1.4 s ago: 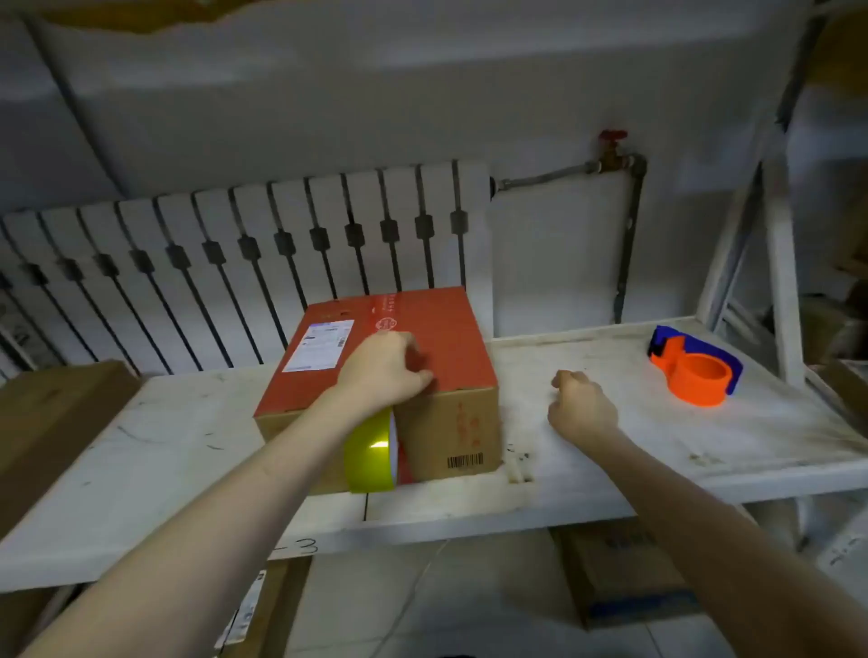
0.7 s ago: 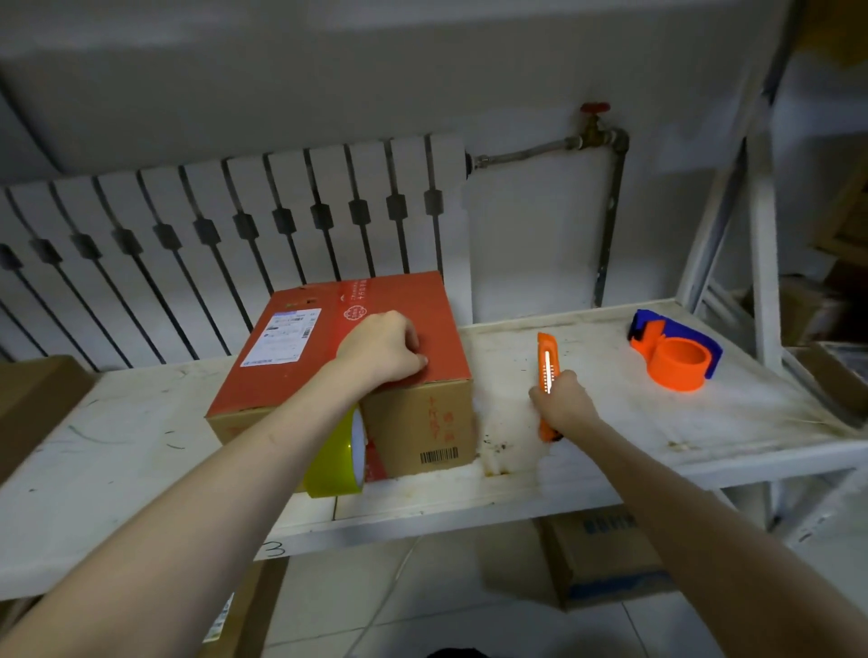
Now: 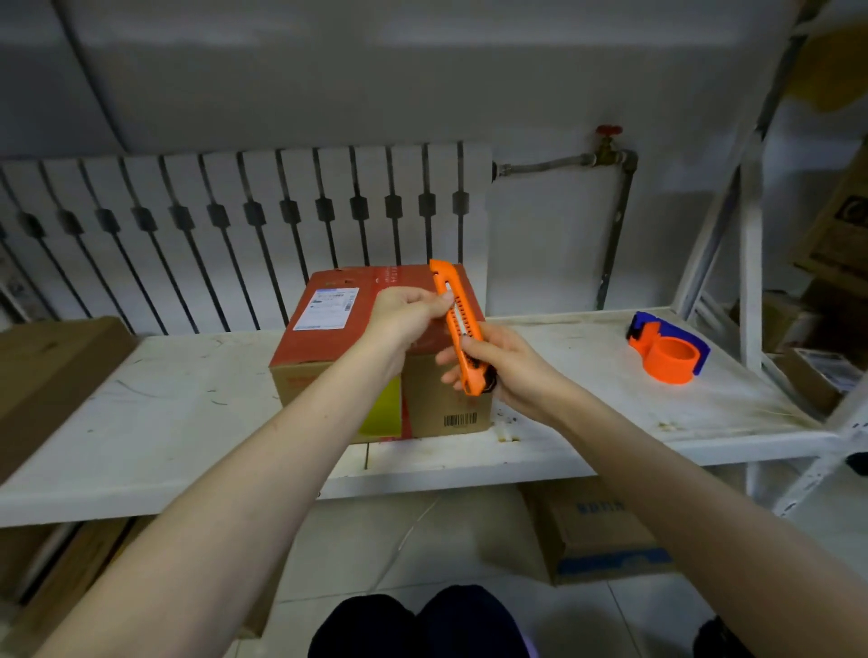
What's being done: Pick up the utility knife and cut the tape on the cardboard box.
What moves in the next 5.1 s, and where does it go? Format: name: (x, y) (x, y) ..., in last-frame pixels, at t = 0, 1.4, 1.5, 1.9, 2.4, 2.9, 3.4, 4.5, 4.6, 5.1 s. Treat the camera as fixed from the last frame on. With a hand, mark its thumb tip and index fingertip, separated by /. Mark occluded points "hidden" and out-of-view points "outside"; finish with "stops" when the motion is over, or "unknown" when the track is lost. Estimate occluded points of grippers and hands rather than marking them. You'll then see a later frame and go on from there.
orange utility knife: (461, 327) (437, 310) (412, 318) (394, 330) (398, 333) (403, 357) (433, 393) (432, 323) (439, 324) hidden
yellowish roll of clear tape: (381, 406) (381, 406) (381, 406) (385, 400) (397, 460) (389, 460) (381, 463) (352, 458) (347, 445) (340, 361)
left hand: (456, 294)/(454, 308) (374, 318)/(361, 329) (375, 342)/(354, 358) (384, 371)/(391, 390) (387, 407)/(387, 418) (390, 414)/(383, 420) (385, 411)/(380, 418) (371, 412)/(359, 412) (367, 400)/(354, 399) (361, 308)/(353, 313)
right hand: (457, 337)/(442, 335) (435, 321)/(438, 333) (415, 337)/(426, 343) (408, 346)/(424, 346) (408, 350)/(425, 346) (416, 365)/(408, 346) (441, 389)/(435, 379) (448, 335)/(445, 303) (450, 332)/(450, 306) (389, 260)/(376, 278)

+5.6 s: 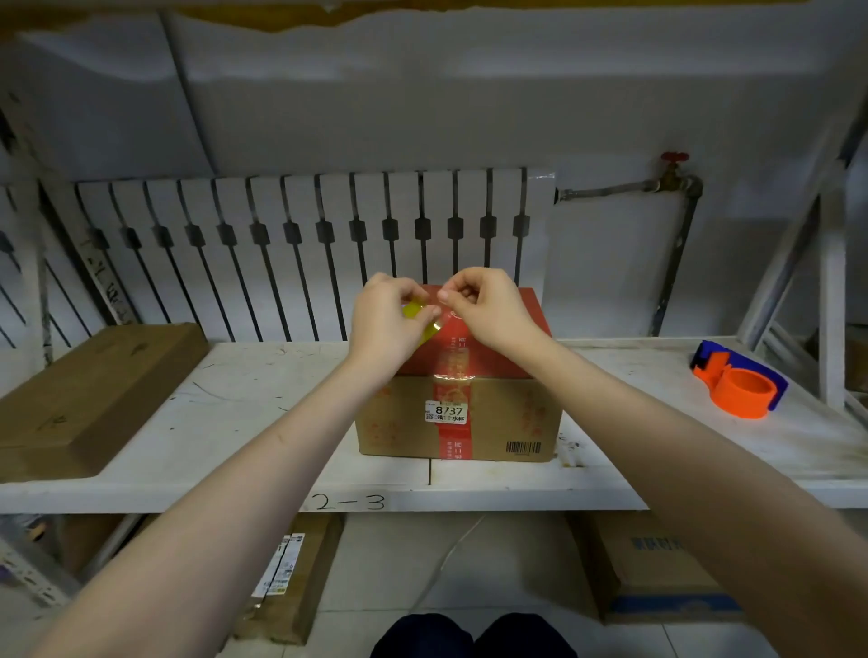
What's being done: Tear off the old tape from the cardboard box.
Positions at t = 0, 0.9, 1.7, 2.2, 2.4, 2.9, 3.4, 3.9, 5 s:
yellowish roll of clear tape: (419, 320) (404, 325) (399, 330) stops
left hand: (440, 301)/(427, 295) (427, 344)/(421, 326) (414, 379)/(437, 358) (412, 391)/(439, 356) (414, 396)/(441, 354) (413, 386)/(442, 358) (414, 381)/(441, 359) (465, 383)/(440, 369) (470, 389)/(443, 367)
right hand: (440, 292)/(440, 298) (476, 330)/(474, 326) (499, 392)/(485, 380) (465, 411)/(478, 402) (463, 398)/(480, 399) (456, 396)/(457, 403) (461, 411)/(463, 413) (460, 403)/(462, 412) (466, 403)/(465, 416)

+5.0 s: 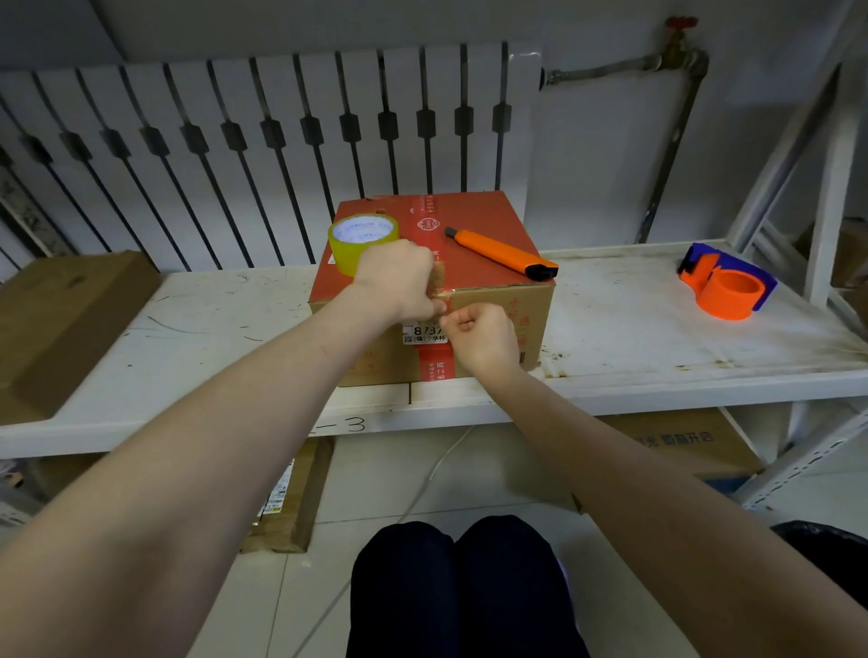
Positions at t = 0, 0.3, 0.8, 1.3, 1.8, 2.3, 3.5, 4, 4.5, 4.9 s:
left hand: (447, 302)/(416, 279) (448, 300)/(415, 279) (453, 291)/(414, 280) (442, 302)/(413, 277) (425, 311)/(414, 278) (419, 313)/(412, 282) (427, 319)/(409, 285) (417, 310)/(409, 284) (411, 293)/(412, 282) (416, 283)/(413, 279)
right hand: (443, 317)/(443, 330) (446, 319)/(441, 328) (440, 320)/(439, 323) (437, 320)/(441, 323) (438, 320)/(460, 320) (443, 307)/(447, 283) (456, 334)/(444, 284) (425, 306)/(431, 280) (424, 300)/(440, 298) (431, 289)/(428, 280)

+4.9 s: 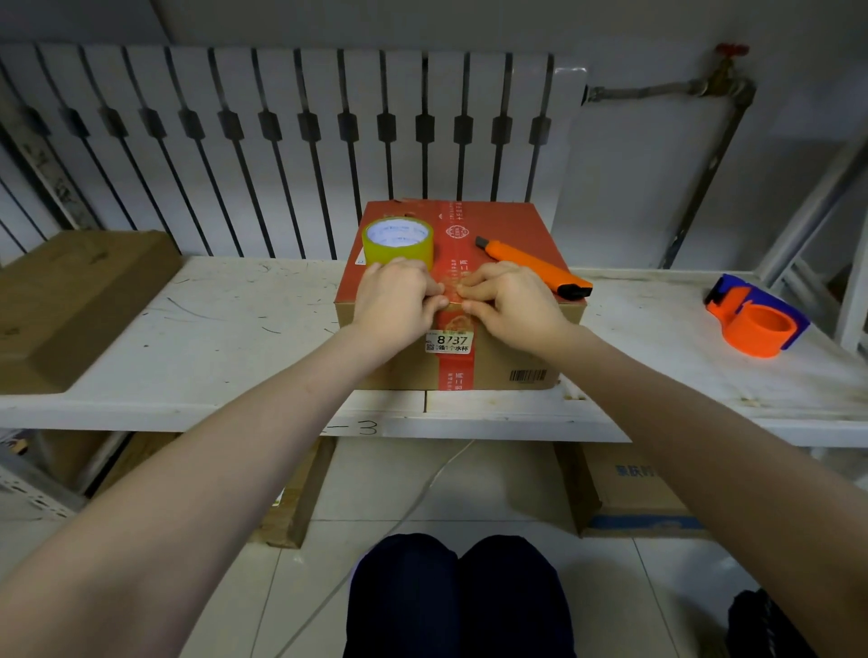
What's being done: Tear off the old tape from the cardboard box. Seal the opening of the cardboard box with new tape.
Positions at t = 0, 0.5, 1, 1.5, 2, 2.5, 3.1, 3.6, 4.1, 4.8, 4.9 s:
yellowish roll of clear tape: (399, 243) (399, 243) (399, 243) (399, 243) (399, 243) (453, 233) (496, 239) (487, 249) (485, 252) (491, 262) (492, 265)
left hand: (446, 292)/(442, 287) (441, 309)/(441, 286) (459, 320)/(442, 292) (440, 328)/(438, 293) (445, 296)/(452, 277) (459, 263)/(451, 252) (507, 280)/(497, 280) (503, 292)/(486, 294) (497, 294)/(488, 286) (501, 302)/(496, 287) (501, 304)/(498, 288)
right hand: (461, 299)/(457, 289) (458, 324)/(468, 300) (474, 350)/(475, 305) (452, 328)/(470, 298) (468, 328)/(462, 290) (509, 257)/(519, 211) (497, 256)/(517, 205) (491, 266)/(504, 230) (486, 271)/(508, 225) (493, 283)/(508, 238) (492, 282)/(512, 236)

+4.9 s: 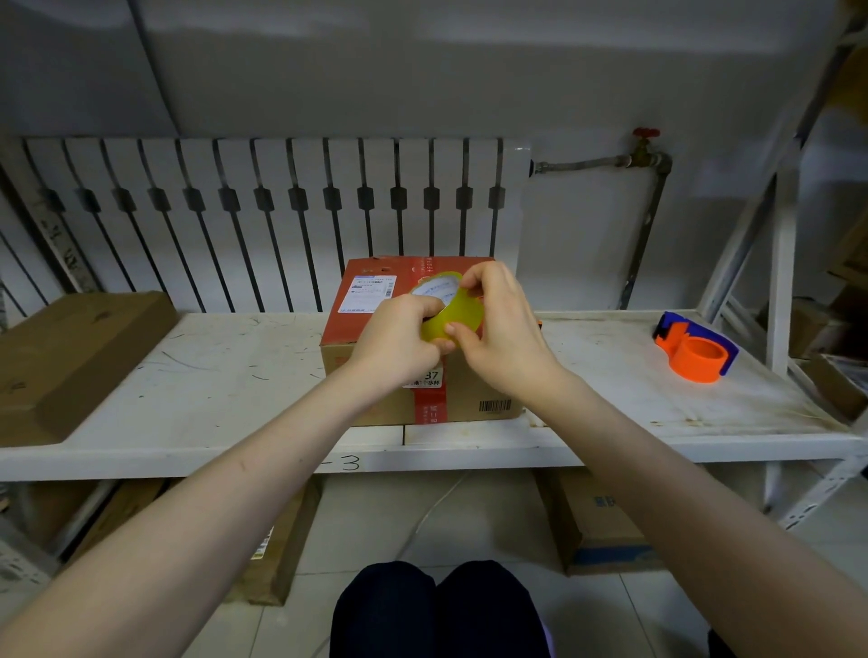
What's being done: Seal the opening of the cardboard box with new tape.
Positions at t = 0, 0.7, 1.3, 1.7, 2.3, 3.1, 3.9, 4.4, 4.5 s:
yellowish roll of clear tape: (448, 308) (444, 304) (441, 303) (451, 323) (445, 325) (447, 347) (452, 350) (447, 364) (449, 364)
left hand: (457, 339)/(454, 326) (447, 338)/(439, 336) (451, 339)/(438, 341) (460, 358)/(453, 348) (459, 339)/(450, 337) (458, 363)/(446, 364) (462, 357)/(450, 351) (462, 356)/(438, 366) (465, 355)/(441, 362)
right hand: (447, 321)/(460, 284) (447, 317)/(463, 289) (444, 321)/(459, 277) (475, 301)/(471, 301) (481, 304)/(477, 302) (481, 334)/(471, 314) (485, 317)/(478, 322) (486, 338)/(479, 342) (489, 335)/(482, 340)

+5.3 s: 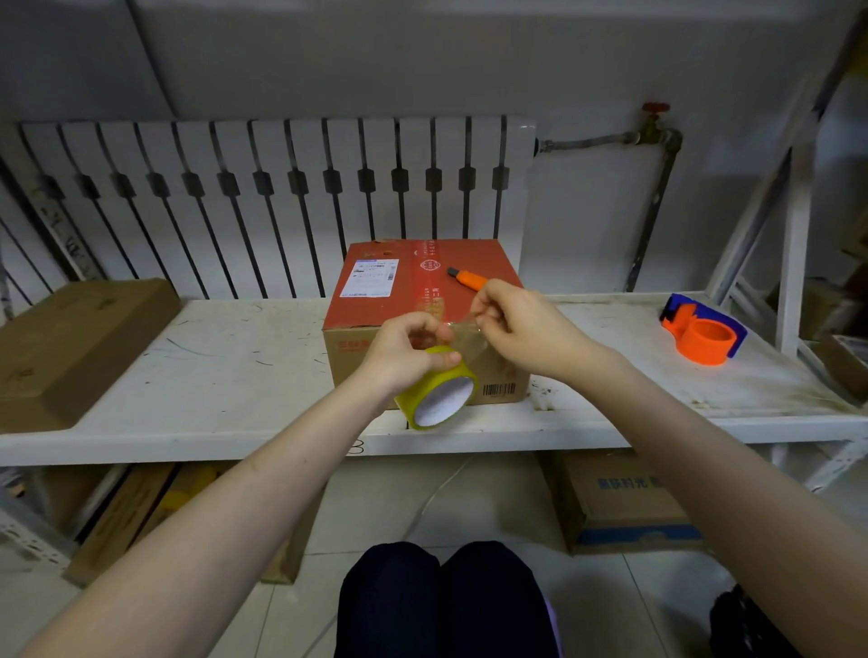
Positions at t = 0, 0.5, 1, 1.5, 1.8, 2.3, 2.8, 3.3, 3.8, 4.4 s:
yellowish roll of clear tape: (434, 389) (411, 393) (428, 394) (438, 393) (467, 399) (515, 361) (525, 368) (523, 350) (531, 340) (533, 346)
left hand: (460, 361)/(454, 341) (419, 343)/(419, 343) (435, 327)/(418, 350) (433, 327)/(425, 341) (447, 322)/(461, 364) (521, 387)/(514, 365) (533, 393)/(515, 379) (542, 376)/(526, 375) (542, 368)/(520, 376) (542, 381)/(518, 380)
right hand: (484, 314)/(474, 312) (487, 300)/(489, 297) (461, 335)/(472, 335) (459, 334)/(458, 323) (475, 334)/(481, 308) (545, 328)/(554, 328) (561, 338)/(559, 342) (535, 359)/(545, 356) (552, 332)/(556, 341) (552, 327)/(563, 342)

